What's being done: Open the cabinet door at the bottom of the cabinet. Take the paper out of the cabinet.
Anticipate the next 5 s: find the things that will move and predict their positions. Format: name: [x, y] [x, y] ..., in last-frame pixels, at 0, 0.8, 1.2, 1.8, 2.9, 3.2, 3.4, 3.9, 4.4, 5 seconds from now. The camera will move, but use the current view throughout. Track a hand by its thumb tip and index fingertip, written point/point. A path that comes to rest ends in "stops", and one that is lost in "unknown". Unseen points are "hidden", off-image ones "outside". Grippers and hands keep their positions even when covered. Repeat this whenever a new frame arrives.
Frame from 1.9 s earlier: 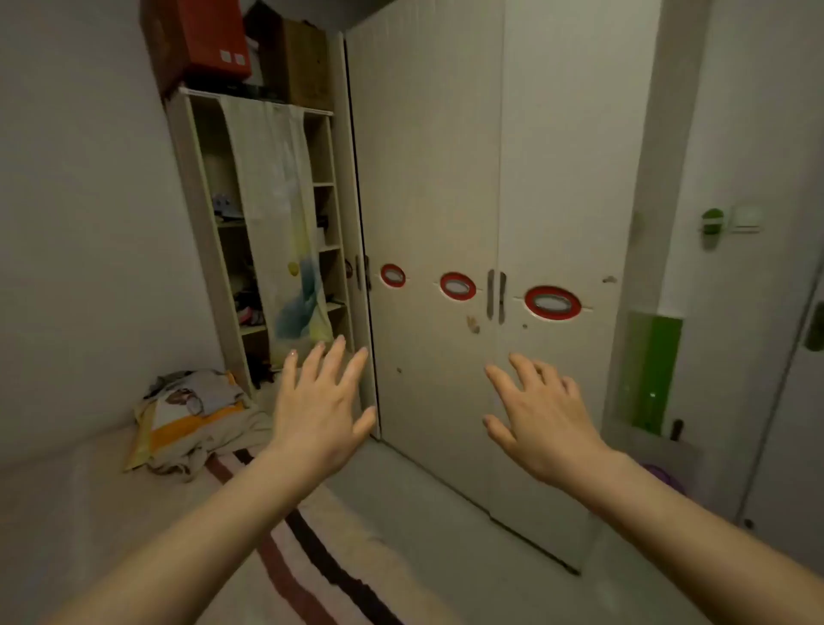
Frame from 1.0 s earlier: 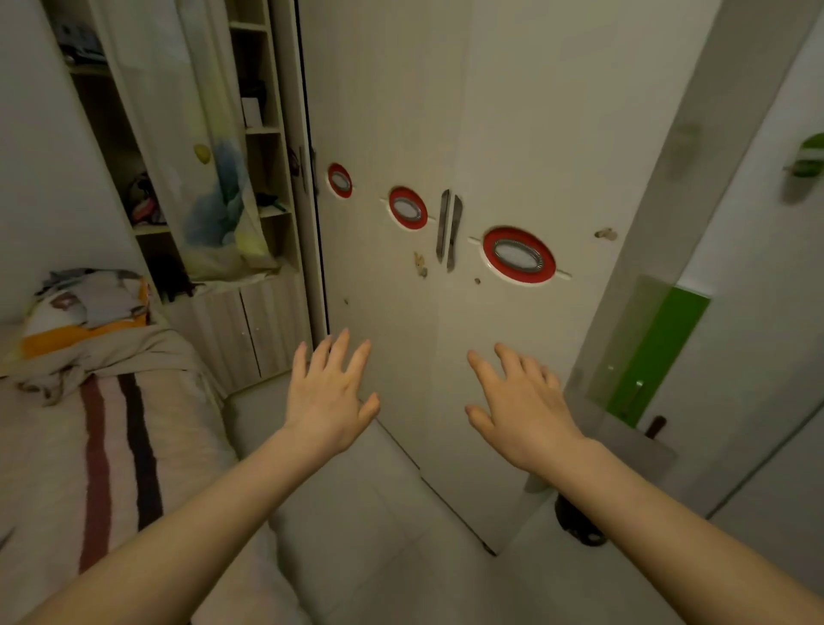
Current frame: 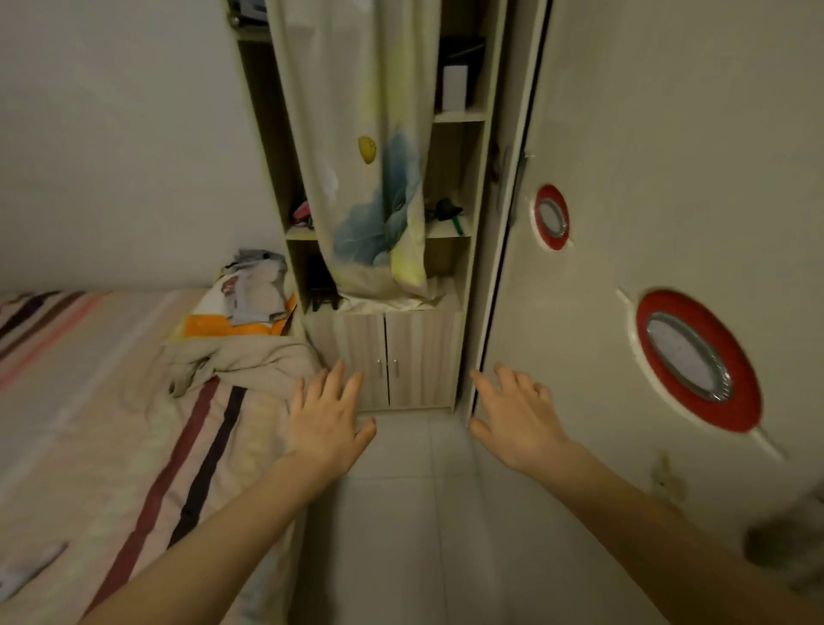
light wood cabinet door: [352, 349] [352, 349] [352, 349] [352, 349] [327, 358] [325, 371] [317, 385] [303, 392] stops
light wood cabinet door: [421, 357] [421, 357] [421, 357] [432, 349] [454, 350] stops
left hand: [378, 409]/[363, 356] [366, 306]/[358, 289] [373, 320]/[369, 302] [374, 327]/[371, 308] [377, 327]/[371, 319] [368, 337]/[359, 342] [349, 351]/[336, 356] [352, 364]/[341, 359] [389, 363]/[384, 348] [394, 354]/[386, 346]
right hand: [469, 412]/[475, 369] [409, 303]/[415, 286] [394, 319]/[399, 304] [388, 338]/[397, 328] [448, 364]/[456, 352] [433, 375]/[433, 351] [418, 376]/[418, 354] [404, 367]/[404, 351] [422, 359]/[424, 345] [423, 356]/[431, 346]

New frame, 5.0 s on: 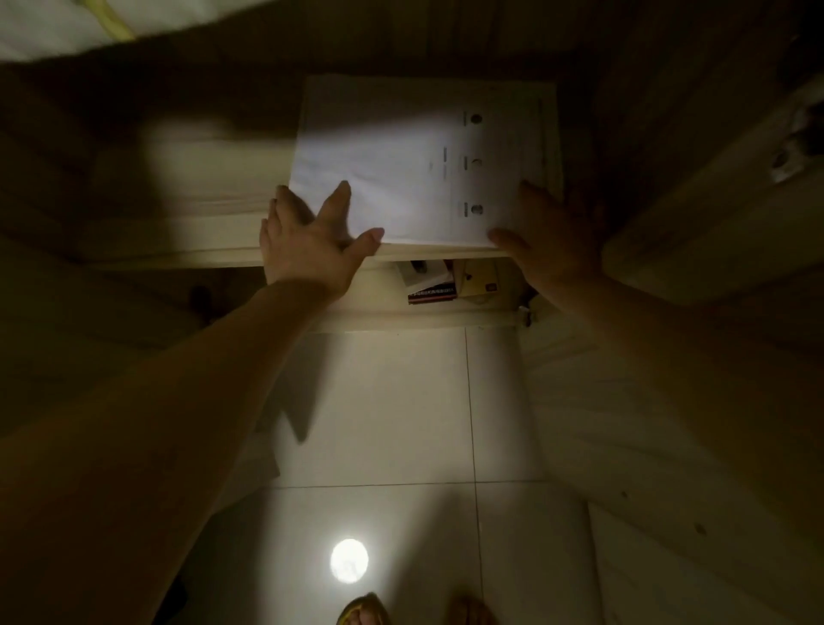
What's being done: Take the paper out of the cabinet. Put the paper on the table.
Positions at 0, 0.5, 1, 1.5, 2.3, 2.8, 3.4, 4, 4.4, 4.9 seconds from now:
stapled white printed paper: [425, 164] [404, 237] [388, 291] hidden hidden hidden hidden hidden hidden hidden
left hand: [377, 227]/[343, 179] [333, 312]/[297, 258] [304, 365]/[270, 286] outside unknown
right hand: [491, 227]/[526, 181] [471, 303]/[513, 227] [506, 327]/[513, 258] [712, 586]/[721, 390] unknown

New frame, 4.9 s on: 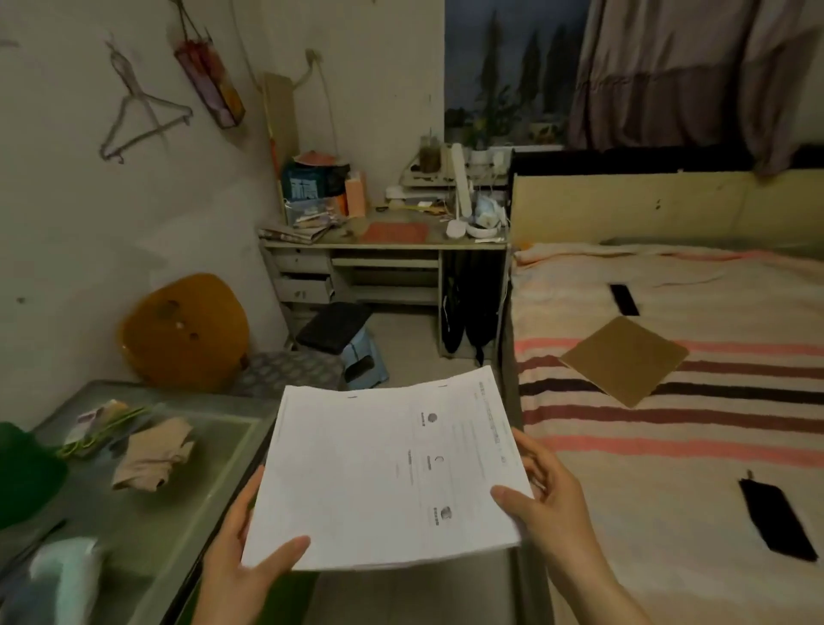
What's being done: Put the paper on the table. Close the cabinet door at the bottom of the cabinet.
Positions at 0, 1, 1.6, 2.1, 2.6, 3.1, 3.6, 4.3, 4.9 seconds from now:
stapled white printed paper: [390, 472] [394, 221] [392, 199] [387, 203] [389, 218] [388, 218] [388, 218] hidden hidden
left hand: [318, 530]/[272, 460] [367, 235]/[354, 220] [371, 209]/[364, 199] [371, 210]/[364, 206] [370, 227]/[363, 224] [367, 226]/[364, 221] [434, 203]/[443, 199] [552, 280]/[579, 279] [657, 525]/[724, 574]
right hand: [487, 489]/[501, 435] [430, 232]/[440, 217] [419, 205]/[424, 198] [409, 211]/[418, 207] [410, 227]/[419, 224] [416, 225]/[422, 223] [458, 210]/[468, 206] [557, 299]/[587, 301] [557, 557]/[585, 622]

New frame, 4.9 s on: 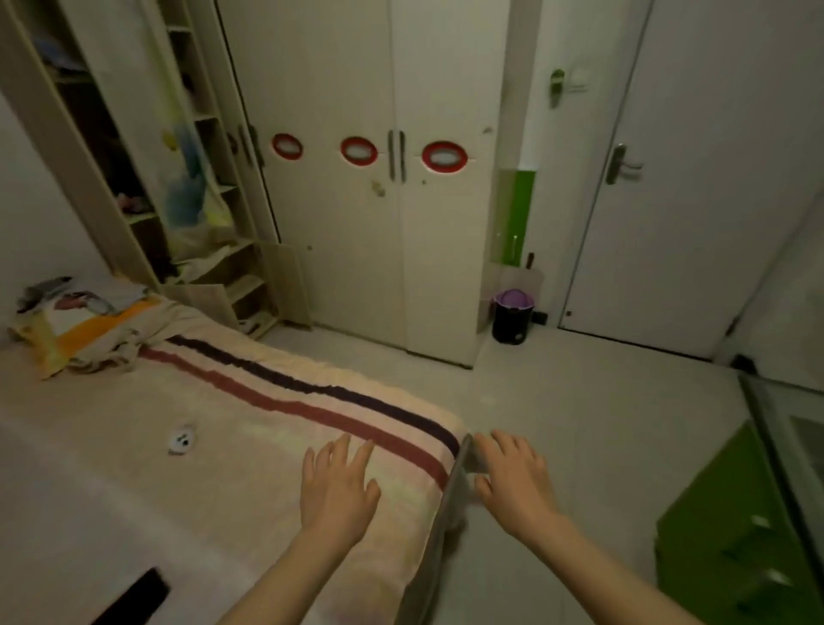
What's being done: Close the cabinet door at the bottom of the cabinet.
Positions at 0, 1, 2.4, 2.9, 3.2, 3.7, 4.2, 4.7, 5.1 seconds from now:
light wood cabinet door: [286, 283] [286, 283] [286, 283] [286, 283] [286, 283] [291, 284] [287, 288] [272, 290] [261, 290]
left hand: [380, 469]/[371, 429] [503, 279]/[493, 271] [293, 232]/[279, 229] [243, 242]/[230, 242] [232, 261]/[217, 262] [226, 277]/[207, 279] [228, 278]/[214, 275] [226, 273]/[214, 265] [219, 270]/[207, 259]
right hand: [473, 465]/[474, 430] [534, 271]/[529, 256] [320, 217]/[313, 211] [285, 223]/[278, 217] [281, 234]/[275, 229] [280, 245]/[276, 240] [270, 252]/[264, 247] [245, 257]/[247, 252] [236, 255]/[234, 249]

